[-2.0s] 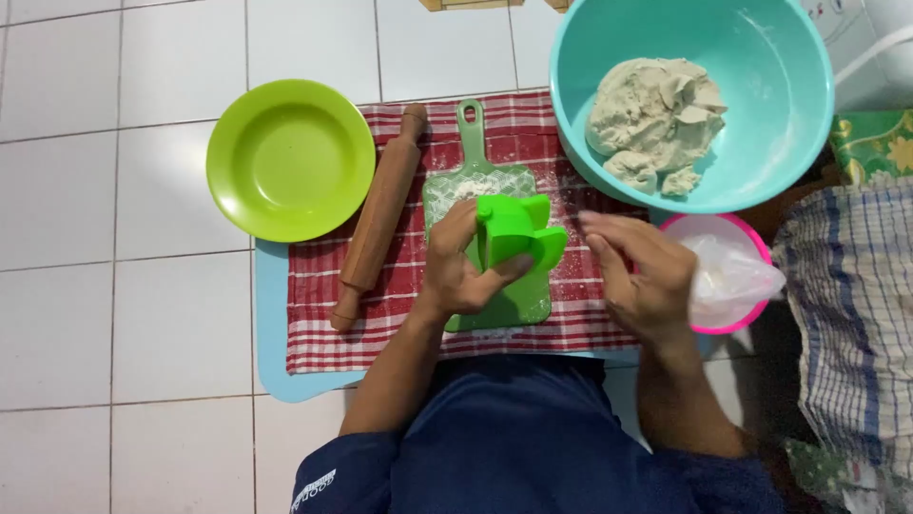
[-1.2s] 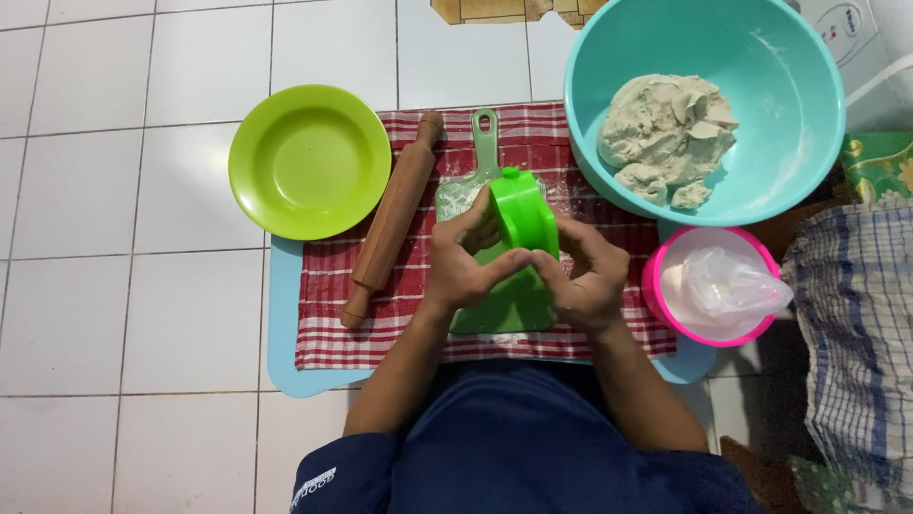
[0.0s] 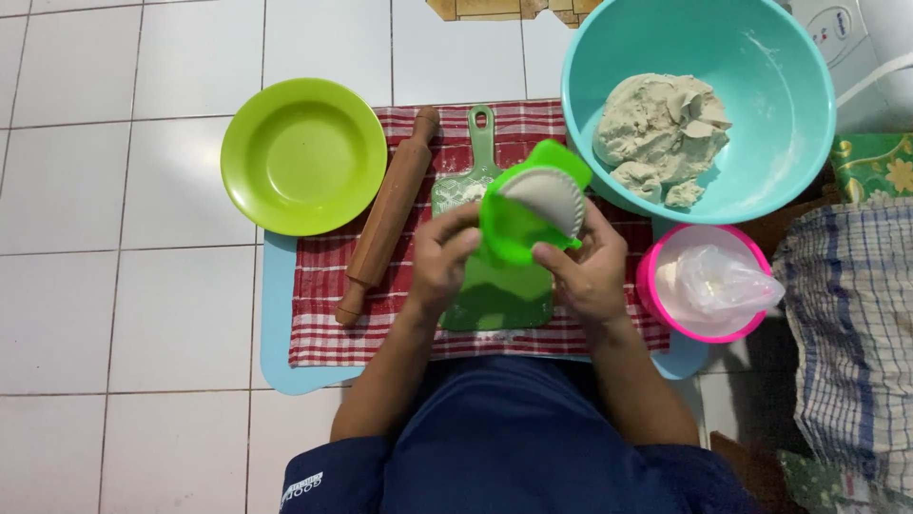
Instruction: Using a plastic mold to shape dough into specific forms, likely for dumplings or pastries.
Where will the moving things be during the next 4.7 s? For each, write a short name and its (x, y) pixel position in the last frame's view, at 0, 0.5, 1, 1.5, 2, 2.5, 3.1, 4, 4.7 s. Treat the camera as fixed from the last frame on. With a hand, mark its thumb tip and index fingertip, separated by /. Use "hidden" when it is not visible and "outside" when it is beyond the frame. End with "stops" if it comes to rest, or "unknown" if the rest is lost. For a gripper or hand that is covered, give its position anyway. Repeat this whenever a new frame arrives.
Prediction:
green plastic dumpling mold: (531, 208) (507, 258) (525, 203) (533, 176) (518, 115) (511, 132) stops
crimped half-moon dumpling: (546, 198) (487, 252) (522, 233) (549, 240) (558, 244) (535, 218) (500, 189) (343, 132) (214, 128)
left hand: (481, 228)/(499, 207) (475, 215)/(470, 255) (513, 206)/(502, 231) (528, 170)/(495, 186) (489, 103)/(495, 112) (522, 137)/(500, 125) (508, 171)/(506, 170) (389, 144)/(378, 127) (272, 136)/(255, 123)
right hand: (524, 253)/(554, 190) (553, 230)/(565, 198) (530, 230)/(528, 218) (540, 241)/(545, 233) (550, 243)/(560, 230) (563, 204)/(551, 202) (535, 183)/(536, 174) (405, 141)/(408, 136) (339, 138)/(338, 103)

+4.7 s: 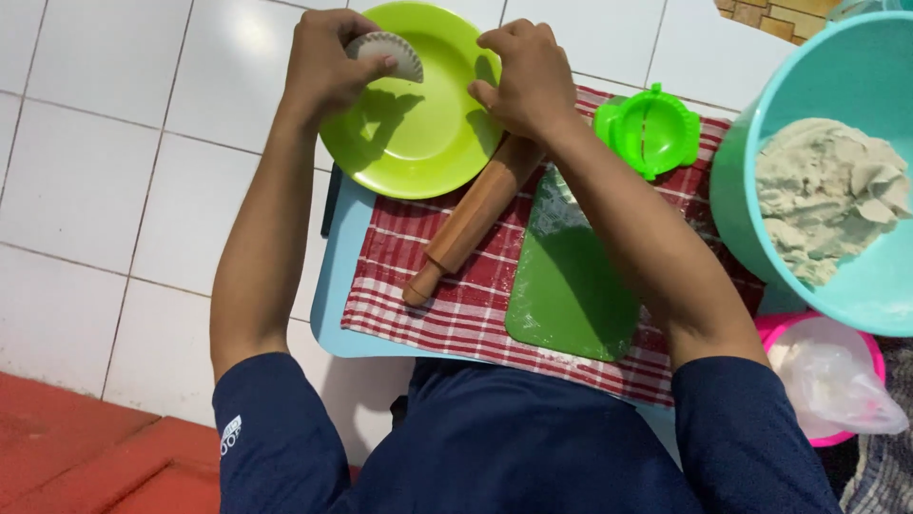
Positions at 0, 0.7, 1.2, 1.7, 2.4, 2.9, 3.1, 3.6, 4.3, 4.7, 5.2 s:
crimped half-moon dumpling: (388, 56) (386, 26) (385, 24) (389, 31) (394, 32) (394, 31) (399, 46) stops
left hand: (398, 60)/(383, 38) (394, 28)/(378, 2) (387, 21)/(370, 1) (384, 19)/(384, 9) (384, 14)/(385, 7) (379, 11)/(378, 7) (378, 0)/(364, 7) (511, 97)/(505, 87) (812, 254)/(826, 233) (865, 246)/(855, 237) outside
right hand: (470, 84)/(481, 40) (482, 101)/(489, 46) (478, 97)/(485, 50) (477, 97)/(483, 51) (476, 97)/(485, 50) (476, 98)/(485, 50) (479, 99)/(487, 49) (497, 149)/(500, 82) (894, 189)/(901, 132) (876, 205)/(853, 202) outside

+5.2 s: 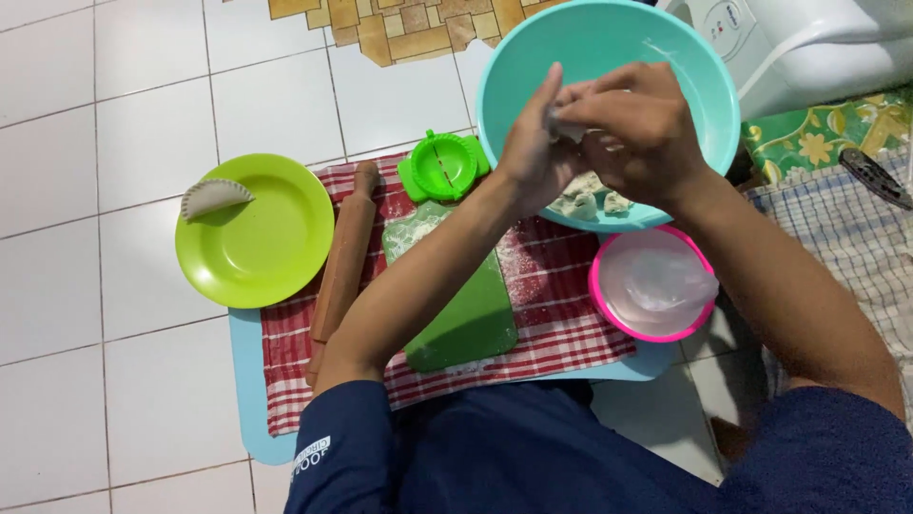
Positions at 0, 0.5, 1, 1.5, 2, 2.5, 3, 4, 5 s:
left hand: (558, 67)/(606, 91) (555, 91)/(529, 140) (571, 118)/(556, 156) (572, 120)/(561, 152) (575, 126)/(564, 154) (579, 129)/(570, 155) stops
right hand: (578, 121)/(557, 120) (606, 220)/(631, 214) (615, 196)/(620, 187) (620, 212)/(618, 199) (603, 201)/(603, 201) (611, 205)/(610, 200) (618, 211)/(616, 207) (615, 214)/(613, 214) (609, 214)/(617, 207)

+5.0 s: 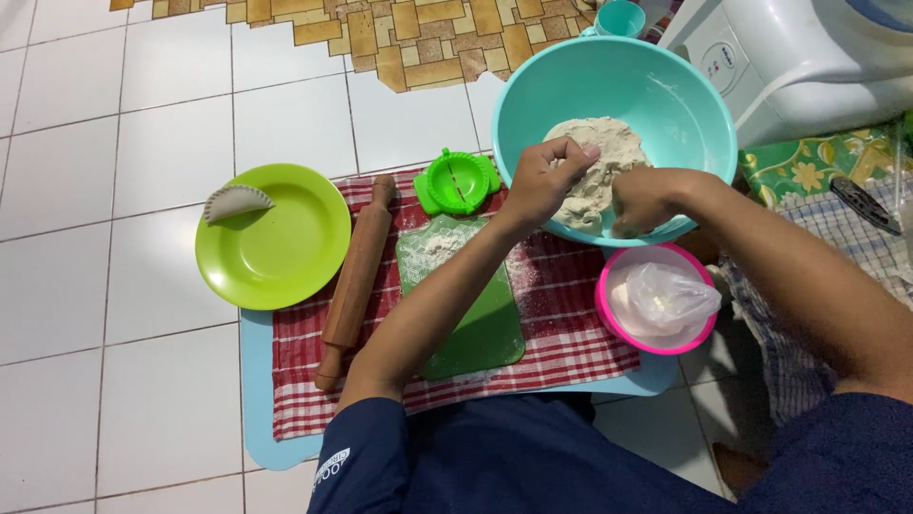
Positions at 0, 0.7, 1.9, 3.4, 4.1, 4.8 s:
left hand: (597, 144)/(589, 169) (595, 145)/(590, 165) (554, 139)/(574, 126) (568, 132)/(570, 178) (569, 132)/(571, 177) (549, 124)/(556, 163)
right hand: (617, 231)/(624, 225) (645, 224)/(628, 224) (583, 213)/(591, 205) (595, 203)/(593, 199) (564, 213)/(582, 220) (579, 203)/(585, 207)

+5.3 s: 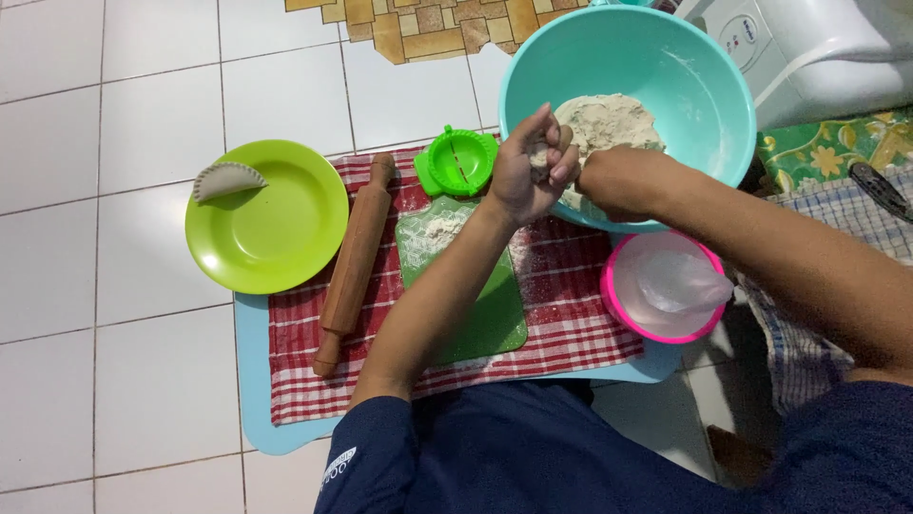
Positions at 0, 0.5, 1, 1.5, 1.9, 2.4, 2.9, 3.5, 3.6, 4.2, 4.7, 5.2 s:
small handful of dough: (539, 157) (559, 155) (565, 158) (572, 161) (578, 164) hidden hidden (572, 158) (575, 158) (570, 160) (574, 160) (574, 154)
left hand: (545, 103)/(554, 137) (561, 112)/(571, 97) (572, 103)/(557, 166) (591, 113)/(590, 134) (590, 112)/(601, 129) (588, 104)/(600, 149) (577, 108)/(593, 147) (573, 122)/(588, 138) (581, 132)/(587, 129) (580, 114)/(603, 129) (575, 105)/(606, 98) (568, 105)/(560, 163)
right hand: (604, 188)/(605, 199) (620, 132)/(602, 103) (607, 119)/(608, 111) (607, 209)/(636, 205) (620, 192)/(629, 194) (621, 213)/(622, 211) (633, 207)/(629, 203) (636, 209)/(644, 201) (634, 209)/(658, 202) (639, 174)/(649, 178) (581, 129)/(571, 106) (612, 114)/(640, 105)

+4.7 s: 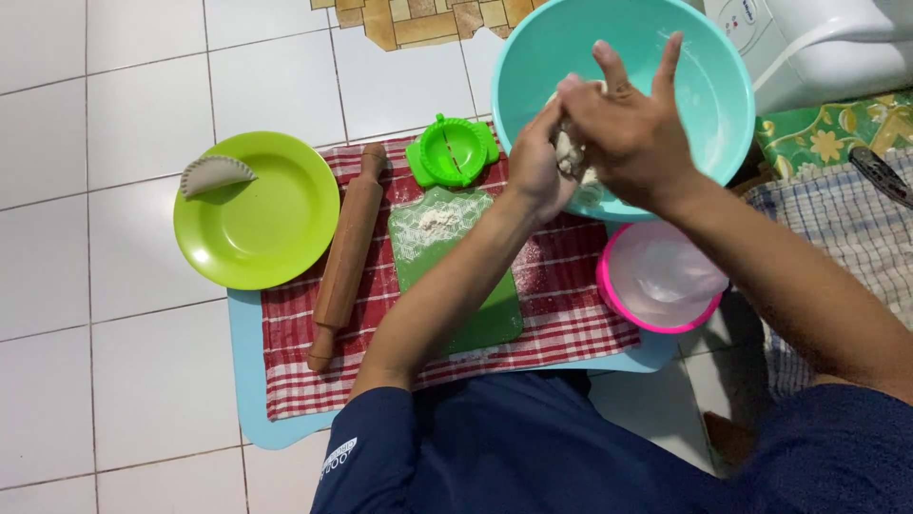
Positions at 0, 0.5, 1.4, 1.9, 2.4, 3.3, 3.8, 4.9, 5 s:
small handful of dough: (568, 147) (567, 141) (567, 128) (565, 147) (572, 142) (562, 160) (559, 157) (614, 120) (623, 118)
left hand: (568, 89)/(600, 82) (560, 89)/(553, 150) (567, 94)/(585, 99) (588, 109)/(601, 101) (571, 97)/(558, 145) (580, 103)/(565, 148) (581, 100)/(570, 143) (564, 100)/(565, 130) (561, 100)/(563, 129)
right hand: (574, 115)/(564, 91) (606, 99)/(634, 89) (607, 178)/(579, 168) (589, 176)/(587, 184) (575, 177)/(588, 180) (580, 191)/(592, 197) (584, 173)/(598, 172) (627, 126)/(614, 88) (643, 114)/(611, 92)

